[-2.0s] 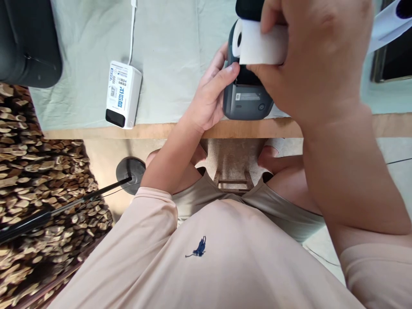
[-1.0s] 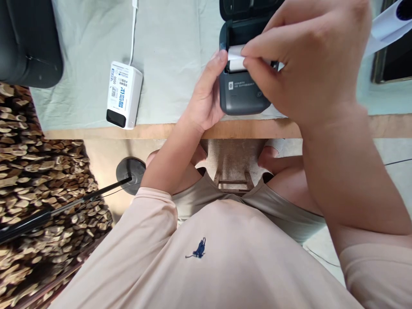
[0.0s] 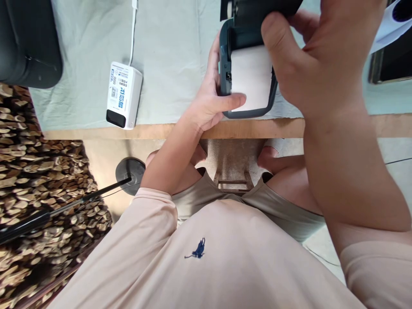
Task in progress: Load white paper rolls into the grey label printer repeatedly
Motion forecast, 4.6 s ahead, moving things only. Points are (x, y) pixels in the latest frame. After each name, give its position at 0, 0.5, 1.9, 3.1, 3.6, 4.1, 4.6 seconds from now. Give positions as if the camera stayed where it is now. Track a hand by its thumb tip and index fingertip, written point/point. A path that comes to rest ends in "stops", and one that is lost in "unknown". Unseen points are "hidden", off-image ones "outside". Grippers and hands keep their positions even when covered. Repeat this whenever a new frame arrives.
grey label printer: (248, 69) (247, 62) (247, 64) (252, 70) (255, 74) (248, 66) (249, 66)
white paper roll with narrow core: (251, 69) (247, 89) (249, 87) (257, 63) (261, 72) (287, 46) (318, 14)
left hand: (216, 93)/(222, 32) (230, 91)/(218, 30) (215, 57)/(231, 33) (223, 75)/(250, 17) (242, 71)/(243, 21) (228, 63)/(236, 36) (227, 61)/(236, 33)
right hand: (275, 14)/outside (256, 53)/outside (258, 54)/outside outside/(272, 7) (267, 77)/(257, 47) unknown

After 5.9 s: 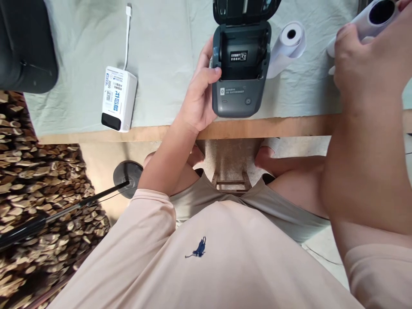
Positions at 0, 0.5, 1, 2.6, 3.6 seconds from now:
white paper roll with wide core: hidden hidden (254, 37) (244, 75) (230, 107)
left hand: (220, 67)/(226, 38) (221, 68)/(226, 37) (221, 71)/(227, 38) (234, 92)/(225, 24) (226, 72)/(232, 57)

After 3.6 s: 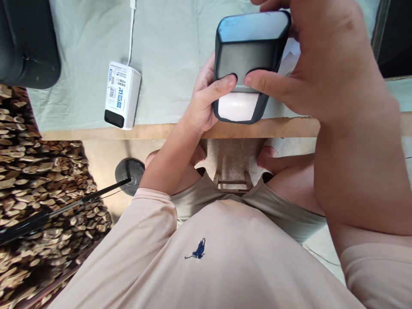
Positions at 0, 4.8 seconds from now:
white paper roll with wide core: (238, 106) (368, 12)

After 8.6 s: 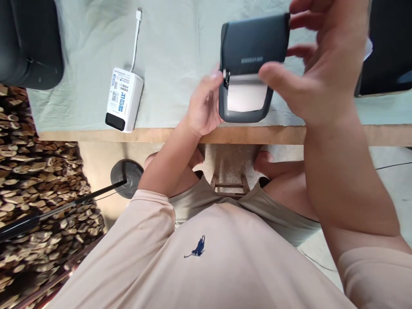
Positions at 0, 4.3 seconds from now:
white paper roll with narrow core: (246, 93) (286, 70)
left hand: (227, 74)/(243, 61) (233, 82)/(245, 62)

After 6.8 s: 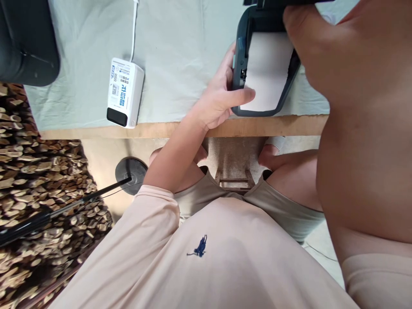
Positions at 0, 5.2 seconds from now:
left hand: (258, 93)/(260, 47) (238, 66)/(251, 53)

